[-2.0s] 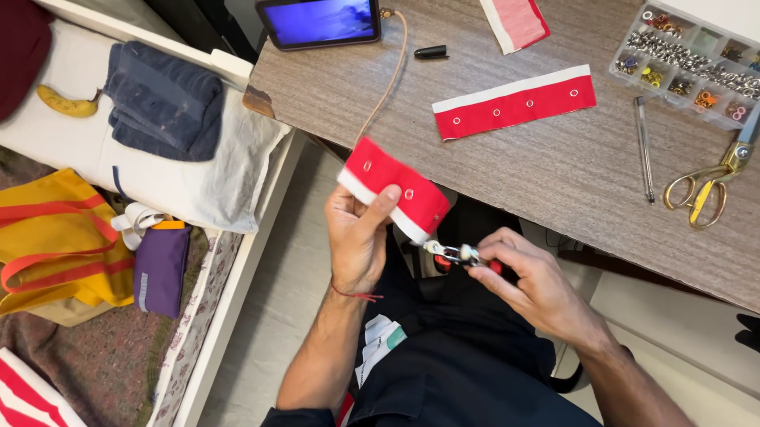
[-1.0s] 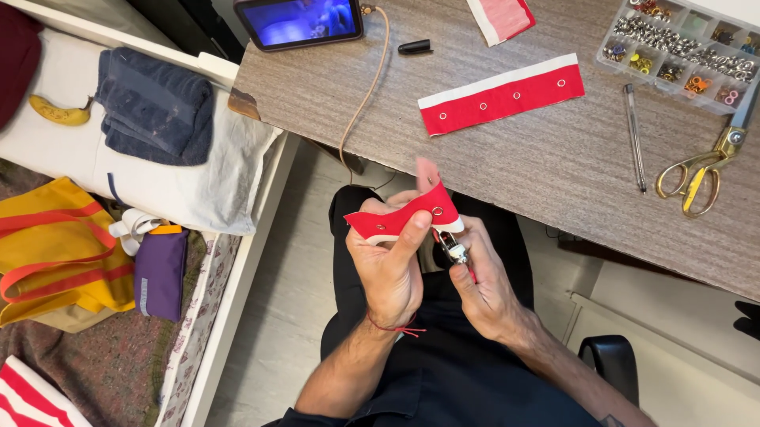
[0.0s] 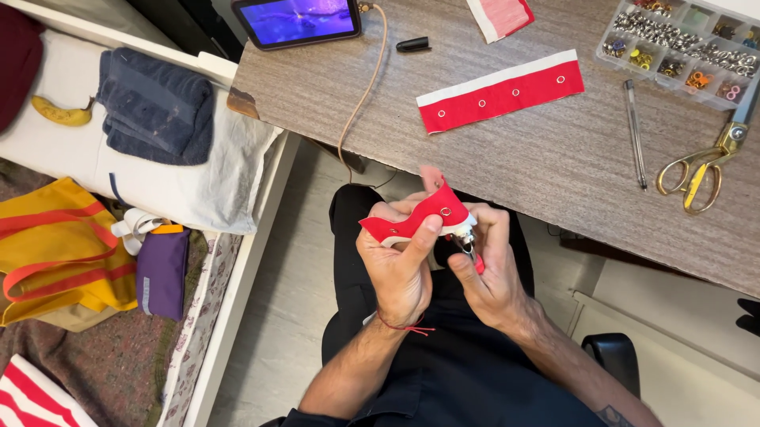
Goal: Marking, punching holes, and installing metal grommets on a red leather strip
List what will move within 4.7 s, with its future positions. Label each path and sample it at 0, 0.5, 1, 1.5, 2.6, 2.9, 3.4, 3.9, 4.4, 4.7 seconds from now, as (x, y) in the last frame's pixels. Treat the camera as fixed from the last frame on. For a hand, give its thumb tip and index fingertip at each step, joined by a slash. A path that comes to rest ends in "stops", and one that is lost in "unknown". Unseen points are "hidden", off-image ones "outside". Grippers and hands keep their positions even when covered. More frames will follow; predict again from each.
red and white strip with grommets: (427, 215) (441, 229) (464, 234) (472, 238) (505, 339) (505, 345) (504, 338) (453, 231) (429, 205) (432, 217)
red-handled grommet pliers: (468, 246) (472, 256) (477, 261) (484, 265) (495, 284) (495, 291) (492, 290) (463, 259) (440, 250) (436, 261)
left hand: (446, 216)/(413, 225) (454, 234)/(419, 244) (473, 249)/(435, 244) (479, 262)/(447, 244) (464, 344)/(475, 344) (479, 334)/(483, 330) (452, 335)/(480, 331) (448, 231)/(413, 214) (431, 209)/(411, 189) (426, 215)/(404, 190)
right hand: (455, 256)/(460, 222) (431, 251)/(441, 217) (446, 246)/(452, 236) (446, 253)/(458, 237) (479, 263)/(478, 244) (441, 293)/(478, 250) (476, 279)/(476, 249) (420, 280)/(443, 211) (417, 259)/(416, 256) (425, 276)/(455, 218)

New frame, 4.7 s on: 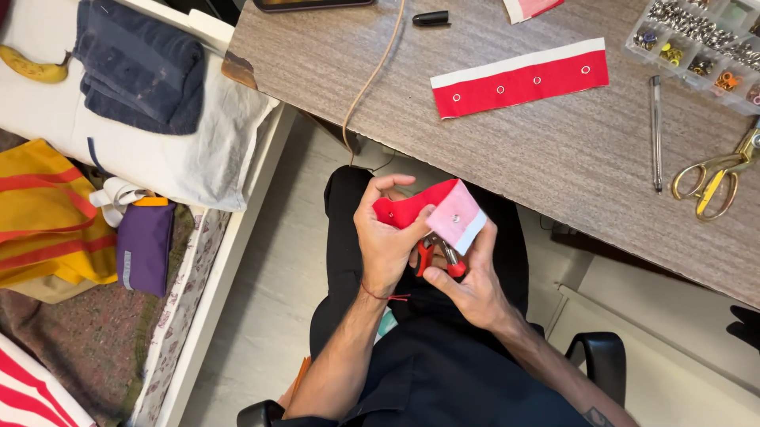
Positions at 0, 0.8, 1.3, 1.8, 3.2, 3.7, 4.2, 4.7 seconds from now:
red and white strip with grommets: (439, 210) (460, 225) (491, 250) (562, 273) (567, 265) (582, 271) (581, 313) (582, 306)
red-handled grommet pliers: (439, 255) (456, 268) (500, 290) (559, 316) (559, 265) (568, 265) (592, 315) (593, 307)
left hand: (433, 207)/(412, 180) (454, 230)/(430, 198) (503, 258)/(479, 218) (574, 283)/(554, 243) (592, 275)/(544, 239) (608, 282)/(554, 238) (667, 346)/(647, 343) (659, 333)/(629, 327)
right hand: (428, 271)/(461, 212) (449, 284)/(506, 214) (464, 309)/(518, 261) (513, 315)/(534, 267) (550, 256)/(558, 267) (541, 249)/(549, 262) (520, 274)/(521, 282) (524, 273)/(530, 286)

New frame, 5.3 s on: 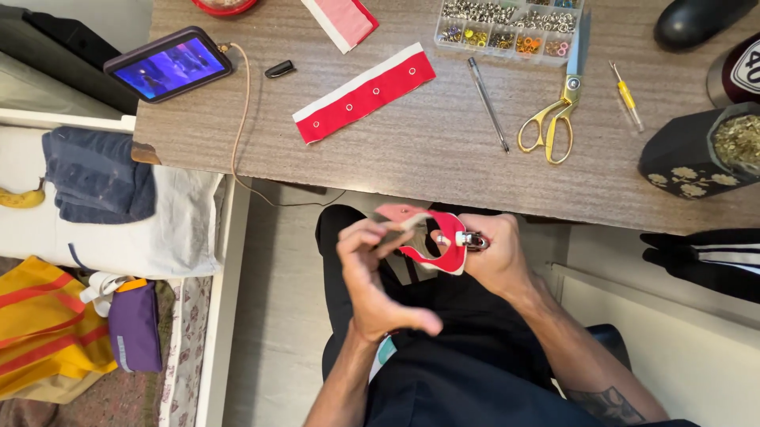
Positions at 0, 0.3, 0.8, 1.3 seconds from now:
red and white strip with grommets: (444, 237) (418, 217) (377, 255) (371, 251)
red-handled grommet pliers: (470, 240) (453, 250) (439, 252) (402, 159)
left hand: (439, 335)/(376, 239) (417, 246)/(409, 239) (357, 246)/(363, 237) (361, 261)/(333, 223)
right hand: (433, 238)/(462, 252) (431, 248)/(444, 247) (434, 267)/(430, 225) (394, 188)/(405, 141)

